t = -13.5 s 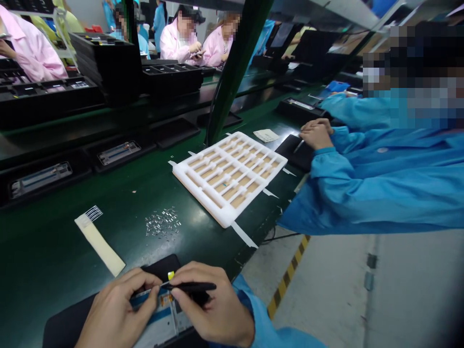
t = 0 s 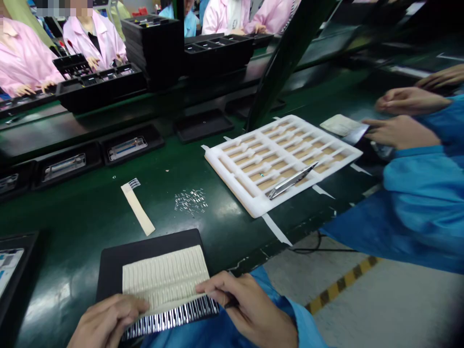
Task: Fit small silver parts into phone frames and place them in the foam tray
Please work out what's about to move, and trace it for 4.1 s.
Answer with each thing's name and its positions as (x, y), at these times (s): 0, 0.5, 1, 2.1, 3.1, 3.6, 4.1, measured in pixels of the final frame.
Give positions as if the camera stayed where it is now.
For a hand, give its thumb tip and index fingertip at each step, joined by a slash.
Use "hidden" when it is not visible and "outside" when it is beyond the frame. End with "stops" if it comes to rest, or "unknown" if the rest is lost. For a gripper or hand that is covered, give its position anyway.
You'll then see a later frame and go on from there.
black tweezers: (231, 302) (230, 299) (232, 304) (224, 286) (226, 287) (224, 282) (216, 279)
right hand: (214, 289)/(201, 295) (214, 286)/(206, 298) (211, 293)/(203, 297) (206, 278)/(205, 284) (205, 277)/(206, 288) (204, 276)/(197, 276) (225, 281)/(197, 279)

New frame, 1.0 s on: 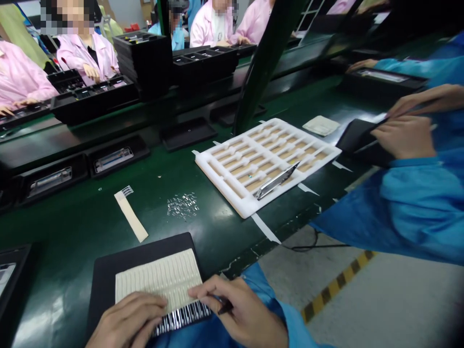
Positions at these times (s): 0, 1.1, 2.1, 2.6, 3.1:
black tweezers: (223, 305) (216, 288) (217, 289) (216, 284) (209, 281)
left hand: (162, 321)/(170, 315) (177, 283)/(172, 295) (119, 300)/(127, 302) (107, 315)/(120, 295) (116, 309)/(128, 296)
right hand: (203, 295)/(195, 301) (197, 281)/(197, 288) (196, 280)/(198, 291) (196, 280)/(190, 280) (217, 283)/(190, 283)

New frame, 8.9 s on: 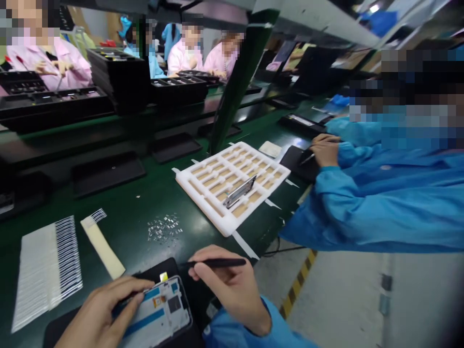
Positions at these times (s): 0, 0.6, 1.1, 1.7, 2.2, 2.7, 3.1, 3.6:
black tweezers: (214, 263) (191, 243) (198, 240) (199, 269) (180, 283) stops
phone frame with blue strips: (155, 312) (156, 308) (155, 312) (155, 316) (152, 322) stops
right hand: (193, 263)/(190, 263) (180, 243)/(178, 242) (182, 238)/(184, 238) (179, 271)/(177, 271) (163, 292)/(158, 292) (165, 288)/(158, 288) stops

